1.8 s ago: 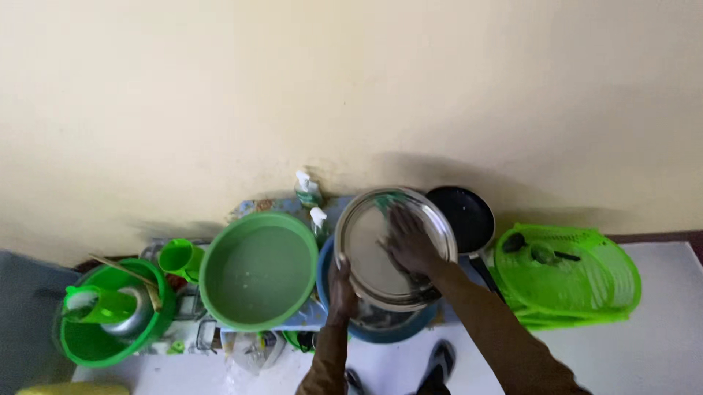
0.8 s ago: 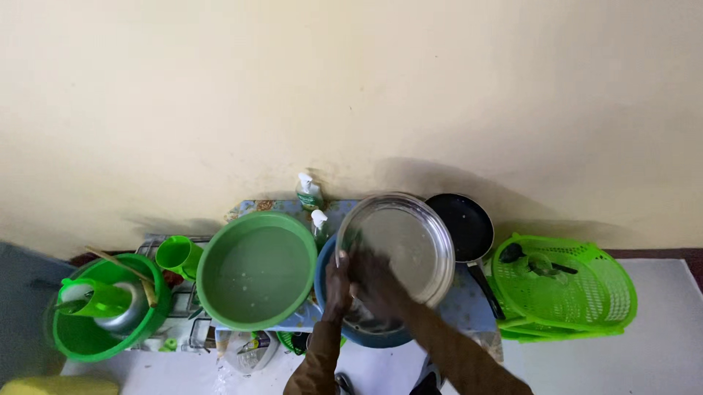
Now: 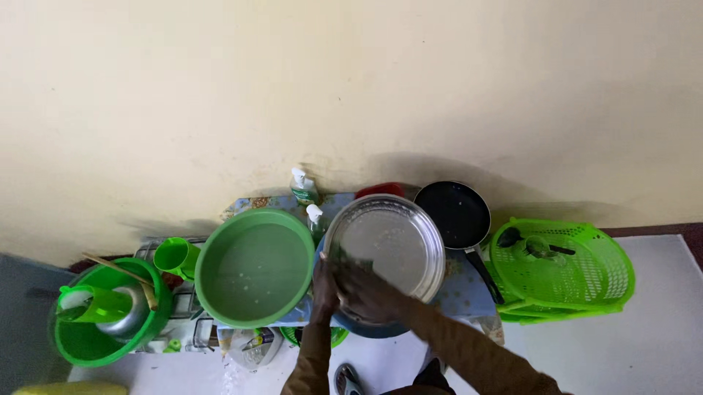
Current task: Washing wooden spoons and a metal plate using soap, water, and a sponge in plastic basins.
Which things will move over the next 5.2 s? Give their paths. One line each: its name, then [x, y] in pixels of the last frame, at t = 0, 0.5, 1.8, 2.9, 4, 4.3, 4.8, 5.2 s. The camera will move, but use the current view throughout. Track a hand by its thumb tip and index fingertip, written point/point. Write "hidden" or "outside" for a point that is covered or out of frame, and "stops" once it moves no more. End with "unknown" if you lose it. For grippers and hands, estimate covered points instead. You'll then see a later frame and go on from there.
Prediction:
round metal plate: [384, 255] [366, 246] [366, 235] [376, 230] [379, 236] [364, 232] [380, 236] [395, 247]
green sponge: [349, 263] [367, 269] [396, 253] [364, 241] [370, 230] [372, 226] [373, 216] hidden
left hand: [326, 251]/[337, 246] [324, 242]/[325, 229] [296, 226]/[316, 227] [328, 245]/[356, 239] [335, 253]/[353, 242] [326, 251]/[348, 235] [343, 252]/[368, 240] [352, 255]/[374, 245]
right hand: [338, 297]/[331, 271] [367, 314]/[362, 282] [399, 270]/[398, 263] [358, 249]/[366, 247] [347, 262]/[341, 231] [362, 245]/[368, 214] [368, 234]/[372, 206] [374, 225]/[370, 193]

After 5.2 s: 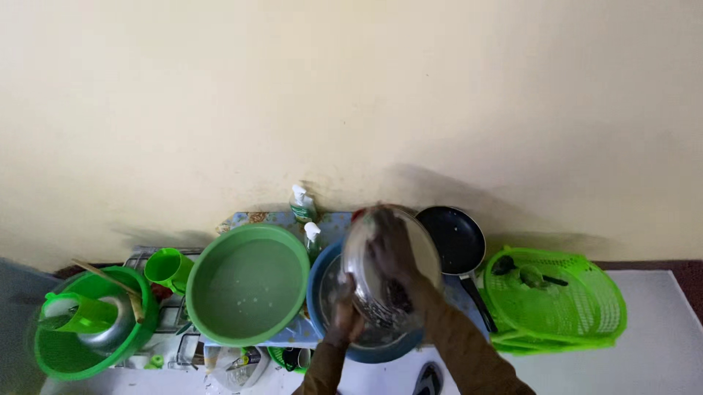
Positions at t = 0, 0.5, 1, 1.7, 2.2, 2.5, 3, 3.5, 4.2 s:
round metal plate: [392, 267] [398, 256] [400, 256] [391, 251] [404, 271] [403, 255] [403, 250] [400, 265] [372, 267]
left hand: [349, 272]/[371, 264] [354, 262]/[380, 263] [378, 291]/[371, 285] [388, 298]/[388, 284] [389, 308]/[388, 285] [396, 277]/[394, 274] [394, 288]/[395, 268] [392, 263]/[390, 264] [342, 259]/[353, 267]
right hand: [372, 243]/[370, 212] [362, 243]/[361, 211] [372, 255]/[363, 230] [380, 226]/[382, 200] [422, 201]/[419, 214] [387, 265]/[364, 224] [376, 236]/[363, 218] [402, 208]/[402, 198] [360, 215]/[360, 213]

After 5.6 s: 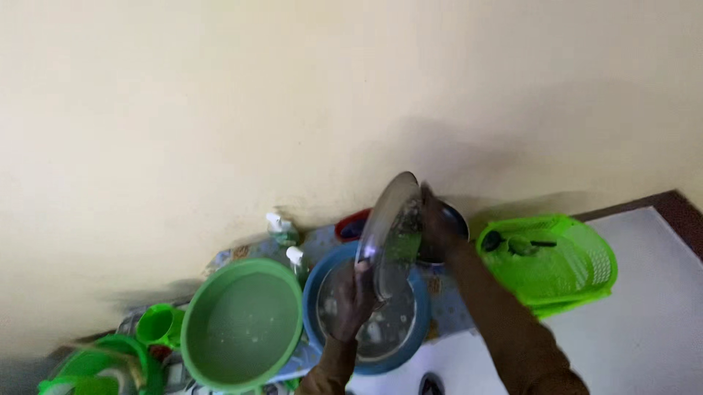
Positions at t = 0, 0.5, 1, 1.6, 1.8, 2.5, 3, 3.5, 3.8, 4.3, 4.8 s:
round metal plate: [390, 237] [375, 234] [364, 251] [364, 236] [366, 248] [362, 238] [367, 237] [366, 248] [359, 242] [365, 233] [354, 250]
left hand: [362, 266]/[366, 277] [325, 237]/[332, 218] [334, 252]/[347, 271] [322, 237]/[338, 245] [346, 241]/[360, 259] [320, 239]/[336, 245] [315, 243]/[317, 238] [329, 258]/[335, 251] [326, 259]/[335, 260] [330, 247]/[338, 243] [305, 239]/[315, 248]
right hand: [418, 186]/[416, 183] [419, 195]/[410, 215] [361, 180]/[359, 186] [396, 181]/[389, 192] [365, 191]/[357, 176] [416, 212]/[403, 221] [316, 248]/[311, 228] [333, 215]/[324, 196] [389, 209]/[389, 207] [391, 184]/[387, 192] [375, 202]/[378, 217]

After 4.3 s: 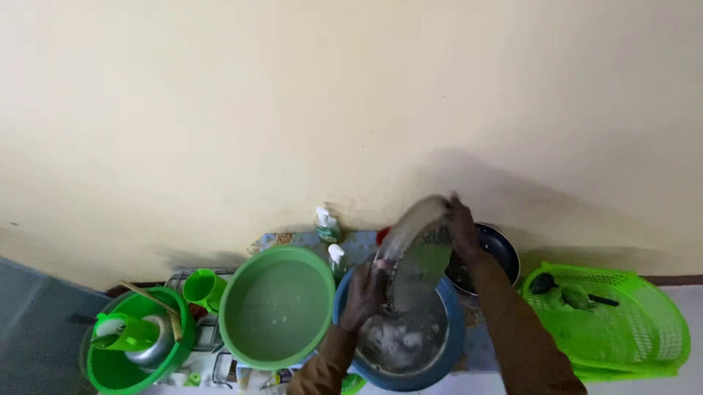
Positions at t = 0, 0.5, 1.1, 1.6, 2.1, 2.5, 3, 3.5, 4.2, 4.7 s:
round metal plate: [415, 255] [399, 269] [390, 248] [352, 234] [339, 246] [402, 279] [422, 298] [412, 299] [385, 312] [390, 311]
left hand: [381, 264]/[389, 261] [355, 249]/[362, 260] [340, 260]/[351, 272] [314, 257]/[326, 272] [299, 268]/[316, 273] [426, 328]/[426, 320] [379, 309]/[381, 317] [365, 307]/[362, 304] [351, 304]/[347, 291] [347, 316]/[338, 307]
right hand: [449, 210]/[442, 216] [428, 224]/[428, 240] [433, 217]/[435, 223] [410, 309]/[418, 286] [430, 229]/[425, 239] [425, 305]/[424, 300] [456, 293]/[460, 286] [453, 296]/[453, 309] [418, 324]/[414, 314] [434, 305]/[436, 297]

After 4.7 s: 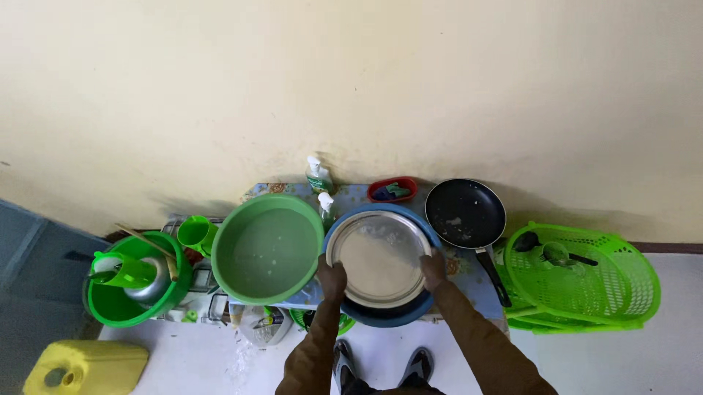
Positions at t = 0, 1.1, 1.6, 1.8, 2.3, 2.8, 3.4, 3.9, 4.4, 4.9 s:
round metal plate: [379, 258] [403, 271] [393, 263] [391, 258] [396, 238] [374, 245] [359, 253] [367, 257] [362, 254] [373, 246]
left hand: [337, 260]/[329, 252] [365, 266]/[355, 269] [355, 242]/[352, 241] [351, 237]/[347, 237] [351, 218]/[351, 215] [364, 220]/[362, 230] [344, 224]/[352, 231] [358, 225]/[365, 232] [355, 226]/[364, 230] [368, 216]/[369, 233]
right hand: [422, 254]/[424, 247] [428, 247]/[433, 230] [431, 242]/[441, 233] [429, 242]/[440, 237] [438, 220]/[436, 222] [371, 248]/[368, 226] [422, 262]/[418, 270] [362, 209]/[354, 204] [402, 261]/[404, 264] [375, 206]/[369, 209]

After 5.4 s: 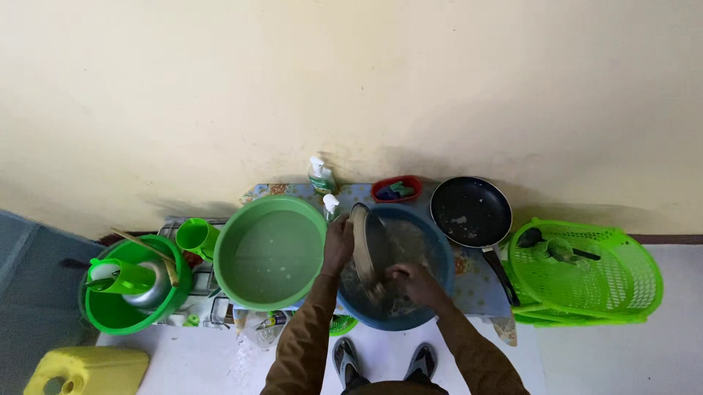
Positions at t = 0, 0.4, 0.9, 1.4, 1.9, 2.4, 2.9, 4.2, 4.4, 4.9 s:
round metal plate: [369, 252] [371, 253] [374, 258] [368, 255] [366, 254] [365, 246] [379, 251] [409, 203] [337, 207] [295, 240]
left hand: [350, 219]/[358, 216] [354, 226]/[357, 221] [366, 229]/[373, 233] [357, 232]/[361, 228] [359, 233]/[364, 235] [363, 227]/[367, 224] [377, 233]/[377, 229] [303, 226]/[307, 224] [278, 231]/[281, 229] [275, 259]/[274, 260]
right hand: [391, 269]/[385, 269] [412, 244]/[403, 245] [387, 215]/[385, 202] [400, 260]/[405, 265] [360, 236]/[369, 244] [416, 248]/[412, 246] [380, 237]/[372, 226] [440, 247]/[440, 246] [377, 237]/[371, 240] [325, 242]/[331, 237]

